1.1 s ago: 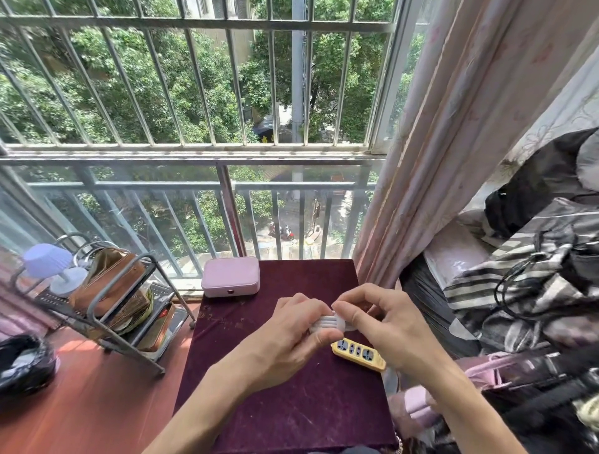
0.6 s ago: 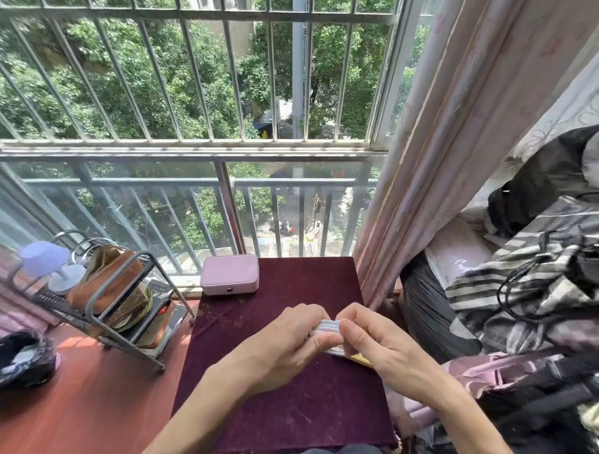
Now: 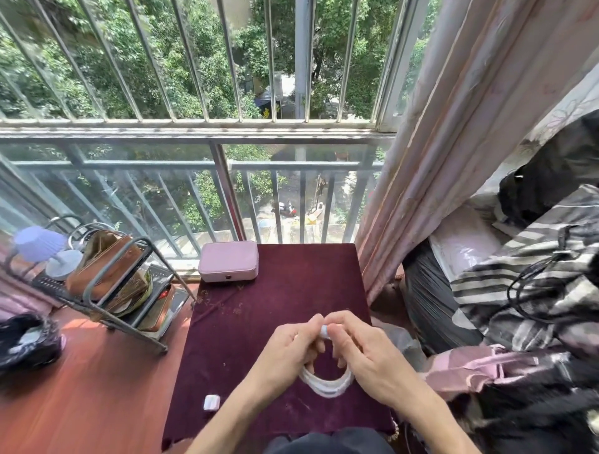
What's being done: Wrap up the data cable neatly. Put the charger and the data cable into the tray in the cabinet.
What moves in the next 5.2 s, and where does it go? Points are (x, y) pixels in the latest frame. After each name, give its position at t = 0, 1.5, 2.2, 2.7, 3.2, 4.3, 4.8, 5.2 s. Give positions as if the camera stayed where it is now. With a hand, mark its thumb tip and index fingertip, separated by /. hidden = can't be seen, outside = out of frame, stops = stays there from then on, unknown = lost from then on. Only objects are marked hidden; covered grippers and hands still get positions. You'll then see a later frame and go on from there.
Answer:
coiled white data cable: (326, 371) (331, 392) outside outside outside outside outside outside
white charger plug: (212, 403) (235, 409) outside outside outside outside outside outside
left hand: (323, 316)/(323, 353) (239, 404)/(241, 408) outside outside outside outside outside outside
right hand: (330, 327)/(320, 334) (339, 381)/(337, 392) (252, 439)/outside outside outside outside outside outside

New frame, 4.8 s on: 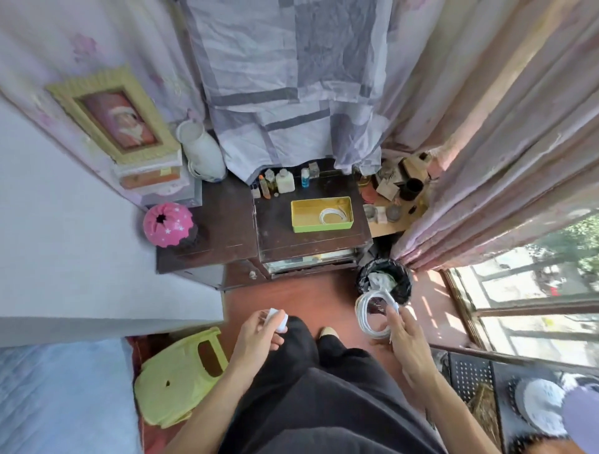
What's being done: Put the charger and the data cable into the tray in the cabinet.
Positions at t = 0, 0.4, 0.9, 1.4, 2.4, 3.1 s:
coiled white data cable: (375, 314) (356, 254) (340, 217) (329, 206) (329, 211) (330, 206)
white charger plug: (278, 320) (269, 265) (284, 219) (294, 213) (299, 220) (306, 209)
left hand: (280, 314)/(278, 319) (269, 261)/(268, 264) (284, 211)/(282, 218) (297, 207)/(293, 213) (304, 220)/(298, 218) (310, 209)/(302, 210)
right hand: (389, 310)/(383, 327) (367, 251)/(360, 262) (349, 214)/(349, 227) (335, 204)/(341, 205) (339, 211)/(343, 213) (344, 217)/(341, 218)

